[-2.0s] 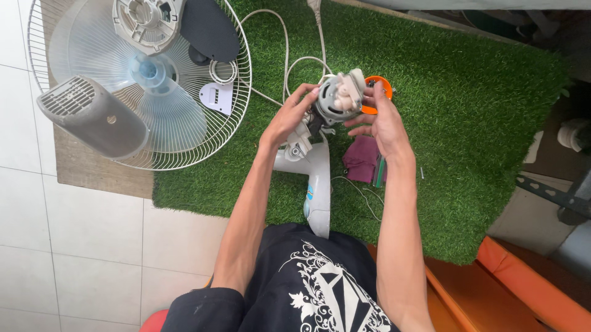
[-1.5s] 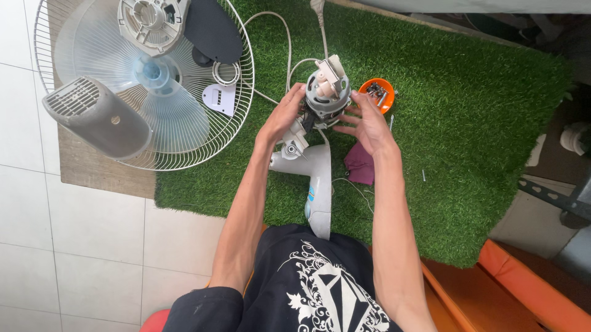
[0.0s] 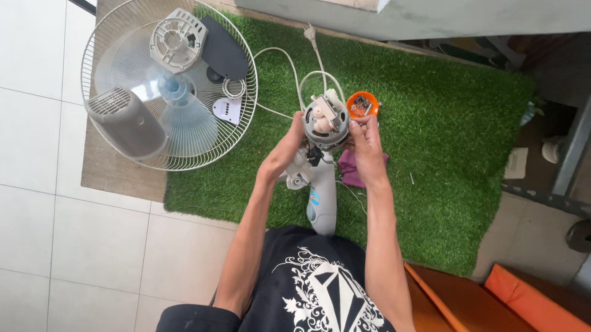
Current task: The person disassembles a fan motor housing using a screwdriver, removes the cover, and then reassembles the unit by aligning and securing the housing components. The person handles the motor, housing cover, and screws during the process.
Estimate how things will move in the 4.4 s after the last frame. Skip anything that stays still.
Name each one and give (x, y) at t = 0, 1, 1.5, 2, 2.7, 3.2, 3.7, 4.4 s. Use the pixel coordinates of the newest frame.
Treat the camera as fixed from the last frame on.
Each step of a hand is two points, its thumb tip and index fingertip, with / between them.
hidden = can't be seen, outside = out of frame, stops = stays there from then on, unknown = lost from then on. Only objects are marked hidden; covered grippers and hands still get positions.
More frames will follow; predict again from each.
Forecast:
grey metal fan motor with gearbox: (325, 121) (357, 183) (372, 196) (372, 191) (371, 187) (372, 190) (371, 189) (366, 193)
white plastic fan neck stand: (321, 192) (342, 208) (342, 217) (339, 220) (345, 223) (348, 224) (347, 225) (306, 177)
left hand: (309, 121)/(302, 114) (368, 205)/(352, 166) (385, 224)/(360, 179) (394, 222)/(362, 180) (392, 217)/(356, 172) (395, 214)/(356, 179) (395, 214)/(354, 176) (378, 220)/(358, 185)
right hand: (354, 121)/(351, 122) (384, 200)/(395, 170) (402, 207)/(395, 187) (401, 193)/(390, 180) (401, 189)/(391, 176) (403, 193)/(390, 182) (399, 192)/(392, 183) (395, 192)/(383, 178)

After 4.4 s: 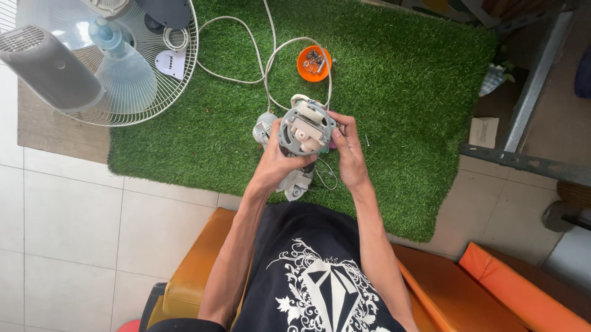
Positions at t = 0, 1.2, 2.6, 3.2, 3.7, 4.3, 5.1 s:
grey metal fan motor with gearbox: (306, 130) (315, 140) (322, 155) (325, 157) (322, 155) (324, 156) (319, 159)
long silver screw: (367, 139) (369, 133) (362, 154) (360, 159) (359, 156) (359, 162) (352, 164)
left hand: (315, 157)/(299, 123) (325, 168)/(303, 130) (329, 185)/(305, 130) (331, 186)/(308, 132) (328, 186)/(305, 131) (329, 185)/(306, 131) (320, 189)/(300, 134)
right hand: (335, 128)/(326, 115) (370, 143)/(372, 142) (355, 165)/(360, 153) (355, 168)/(359, 160) (356, 164)/(356, 153) (354, 167)/(357, 161) (348, 170)/(355, 168)

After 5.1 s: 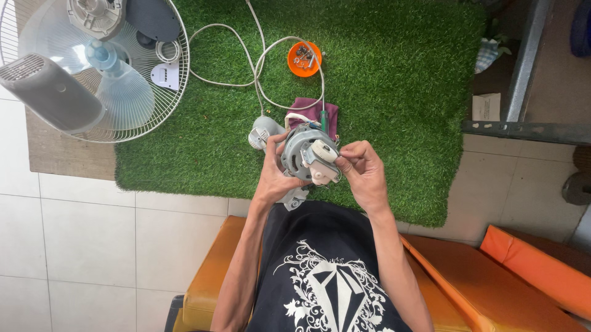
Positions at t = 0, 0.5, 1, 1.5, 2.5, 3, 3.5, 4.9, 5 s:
grey metal fan motor with gearbox: (310, 154) (282, 138) (259, 124) (227, 110) (201, 89) (229, 95) (219, 94) stops
white plastic fan neck stand: (265, 132) (232, 113) (213, 90) (240, 119) (261, 109) (182, 110) stops
long silver screw: (337, 153) (310, 137) (283, 120) (262, 108) (266, 101) (269, 98) (233, 60) (235, 65) (235, 66)
left hand: (314, 182)/(291, 133) (283, 165)/(270, 119) (260, 148)/(249, 105) (237, 132)/(220, 104) (211, 101)/(200, 95) (228, 115)/(217, 96) (224, 120)/(221, 85) (219, 119)/(223, 88) (220, 120)/(225, 89)
right hand: (337, 161)/(344, 158) (305, 146)/(314, 141) (281, 130)/(283, 117) (272, 108)/(264, 104) (297, 146)/(318, 124) (279, 106)/(278, 102) (205, 99)/(224, 66) (216, 95)/(224, 70) (217, 96)/(224, 71)

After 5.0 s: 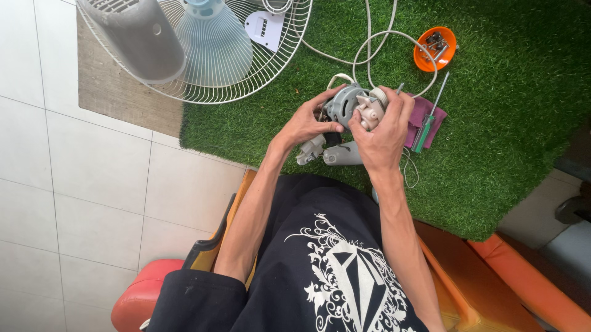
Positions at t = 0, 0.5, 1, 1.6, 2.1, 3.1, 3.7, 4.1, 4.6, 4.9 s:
grey metal fan motor with gearbox: (356, 108) (356, 110) (358, 107) (357, 113) (348, 113) (341, 114) (345, 112) (342, 99) (355, 107) (360, 107)
long silver screw: (400, 88) (399, 87) (402, 84) (400, 92) (387, 90) hidden hidden (386, 129) (345, 132) (352, 126)
left hand: (342, 134)/(343, 86) (344, 124)/(345, 88) (336, 118)/(330, 88) (329, 96)/(329, 92) (340, 110)/(332, 98) (334, 109)/(327, 95) (335, 105)/(328, 97) (326, 90)/(325, 100) (353, 104)/(330, 96) (364, 108)/(334, 92)
right hand: (355, 112)/(383, 88) (357, 114)/(383, 88) (361, 112)/(386, 85) (361, 121)/(383, 95) (349, 119)/(370, 92) (374, 83)/(359, 94) (379, 88)/(362, 94) (393, 139)/(389, 131) (352, 137)/(352, 130) (358, 131)/(359, 125)

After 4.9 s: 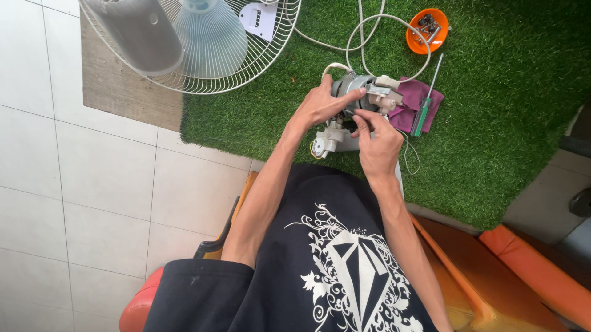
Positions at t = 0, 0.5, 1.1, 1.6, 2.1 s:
long silver screw: (350, 112) (361, 110) stops
left hand: (362, 95)/(332, 83) (374, 98)/(330, 82) (349, 100)/(334, 94) stops
right hand: (356, 117)/(357, 111) (367, 113)/(369, 107) (367, 117)/(371, 113) (370, 114)/(371, 113) (363, 115)/(367, 112)

